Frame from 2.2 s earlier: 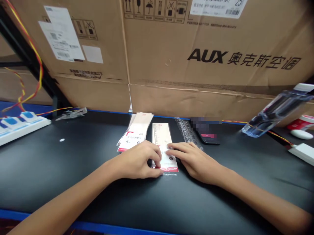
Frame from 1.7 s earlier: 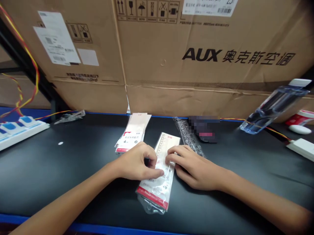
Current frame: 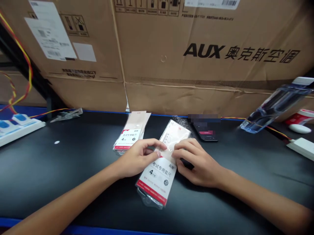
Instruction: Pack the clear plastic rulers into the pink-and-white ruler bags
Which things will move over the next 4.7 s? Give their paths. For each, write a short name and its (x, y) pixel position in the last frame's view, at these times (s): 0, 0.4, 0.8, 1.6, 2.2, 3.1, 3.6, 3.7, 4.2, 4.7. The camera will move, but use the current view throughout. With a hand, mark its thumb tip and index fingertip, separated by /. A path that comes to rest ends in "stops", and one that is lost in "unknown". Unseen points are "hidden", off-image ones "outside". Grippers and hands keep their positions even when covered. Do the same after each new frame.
pink-and-white ruler bag: (164, 162) (165, 172) (158, 169) (156, 159) (161, 153) (159, 159) (159, 162) (159, 163) (145, 137) (134, 134)
clear plastic stencil ruler: hidden hidden hidden hidden hidden hidden (168, 150) (168, 150) (178, 141) (186, 136)
left hand: (163, 155)/(166, 151) (165, 160)/(170, 154) (159, 162)/(167, 156) (155, 152)/(159, 146) (159, 148)/(161, 141) (158, 146)/(158, 148) (161, 145)/(160, 150) (163, 147)/(162, 152) (145, 128)/(143, 130) (135, 129)/(132, 126)
right hand: (180, 161)/(173, 159) (178, 162)/(175, 163) (178, 183)/(170, 172) (182, 163)/(182, 171) (182, 160)/(176, 154) (176, 161)/(176, 159) (176, 162)/(167, 149) (176, 164)/(166, 155) (185, 140)/(182, 136) (188, 137)/(187, 133)

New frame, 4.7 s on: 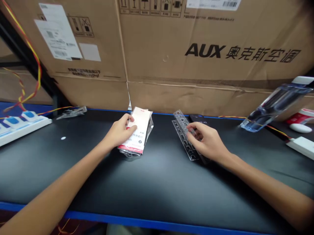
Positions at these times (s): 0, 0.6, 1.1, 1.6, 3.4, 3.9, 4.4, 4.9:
clear plastic stencil ruler: (187, 133) (181, 137) (182, 130) (177, 129) hidden hidden hidden hidden
bunch of clear plastic rulers: (185, 140) (185, 140) (185, 140) (185, 140) hidden hidden hidden (192, 160)
left hand: (137, 126)/(134, 123) (141, 126)/(138, 125) (147, 132)/(139, 123) unknown
right hand: (189, 134)/(187, 130) (183, 144)/(179, 141) (186, 140)/(180, 137) (176, 135)/(175, 137) unknown

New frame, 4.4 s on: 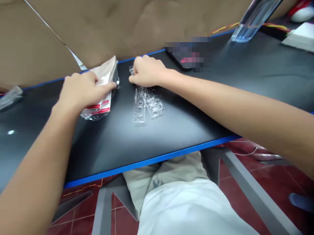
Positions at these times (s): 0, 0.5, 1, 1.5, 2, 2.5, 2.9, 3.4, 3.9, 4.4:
pink-and-white ruler bag: (102, 88) (103, 87) (103, 76) (102, 81) (99, 88) stops
bunch of clear plastic rulers: hidden (157, 94) (153, 83) (155, 79) (154, 83) (155, 89) (160, 90) (162, 93) (154, 87) (146, 77)
left hand: (116, 84)/(99, 85) (110, 78)/(97, 78) (121, 82)/(110, 72) (116, 83)/(104, 73) (150, 100)/(147, 82) (168, 119)/(174, 106) (172, 115)/(178, 112) (172, 115)/(173, 114) (169, 114)/(170, 111) (150, 106)/(160, 89)

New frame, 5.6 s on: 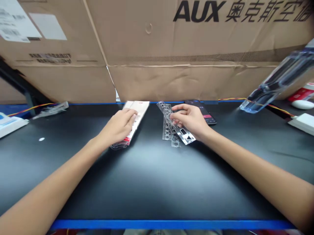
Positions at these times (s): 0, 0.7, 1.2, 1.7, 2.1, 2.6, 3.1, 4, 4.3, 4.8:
pink-and-white ruler bag: (132, 121) (135, 124) (139, 126) (132, 123) (138, 123) (141, 123) (144, 134) (155, 132) (158, 128) (160, 118)
clear plastic stencil ruler: (176, 123) (159, 137) (165, 138) (168, 140) (160, 132) (153, 126) hidden hidden hidden hidden
left hand: (135, 116)/(138, 117) (143, 123)/(142, 122) (148, 127)/(148, 126) (140, 116)/(141, 118) (142, 119)/(144, 119) (143, 116)/(144, 116) (148, 119)/(148, 118) (157, 154)/(167, 129) (152, 140)/(161, 132) (153, 135)/(158, 133)
right hand: (171, 117)/(172, 111) (159, 133)/(154, 123) (161, 131)/(157, 123) (163, 136)/(158, 129) (159, 128)/(156, 119) (157, 133)/(153, 107) (158, 127)/(155, 115) (164, 119)/(161, 117) (168, 114)/(164, 112) (170, 111)/(168, 107)

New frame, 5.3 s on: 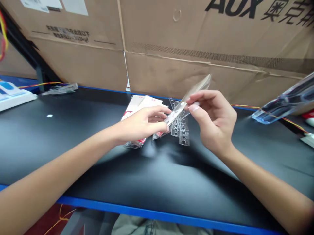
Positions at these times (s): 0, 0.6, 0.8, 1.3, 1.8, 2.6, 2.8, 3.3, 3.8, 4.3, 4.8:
pink-and-white ruler bag: (182, 108) (172, 113) (173, 112) (166, 103) (177, 108) (154, 95) (155, 97) (150, 100) (146, 98) (146, 95) (172, 125)
clear plastic stencil ruler: (179, 121) (179, 121) (179, 121) (184, 125) (184, 128) (194, 89) (168, 121) (168, 122) (167, 123) (169, 122) (173, 108)
left hand: (170, 131)/(177, 116) (172, 121)/(173, 109) (174, 125)/(174, 112) (161, 127)/(166, 105) (171, 119)/(177, 116) (157, 110)/(145, 97) (157, 110)/(141, 95) (155, 106)/(139, 96) (156, 105)/(136, 96) (155, 102)/(137, 96) (166, 111)/(156, 101)
right hand: (194, 107)/(191, 100) (196, 101)/(199, 92) (184, 115)/(183, 109) (183, 123)/(179, 115) (181, 123)/(180, 114) (193, 109)/(202, 125) (171, 134)/(180, 159) (170, 138)/(179, 162) (169, 138)/(179, 160) (172, 138)/(180, 161) (175, 135)/(177, 158)

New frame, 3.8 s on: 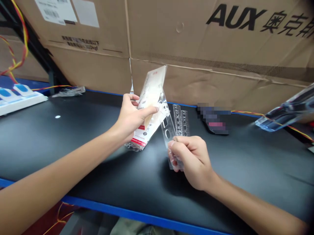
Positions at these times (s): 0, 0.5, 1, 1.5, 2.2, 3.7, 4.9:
pink-and-white ruler bag: (149, 102) (149, 100) (172, 129) stops
pink-and-white ruler bag: (149, 127) (149, 127) (149, 127) (146, 123) (147, 112) (141, 113) (136, 112)
clear plastic stencil ruler: (168, 127) (169, 126) (173, 113) (170, 120) (164, 125) (168, 113) (164, 118)
left hand: (157, 109)/(139, 100) (157, 106)/(140, 100) (167, 116)/(158, 105) (154, 122)/(149, 109) (151, 105)/(149, 103) (153, 100)/(151, 100) (148, 100)/(147, 101)
right hand: (170, 142)/(179, 165) (172, 142)/(179, 165) (175, 139)/(177, 162) (172, 133)/(176, 149) (165, 140)/(175, 155) (173, 127)/(179, 145) (170, 130)/(179, 149)

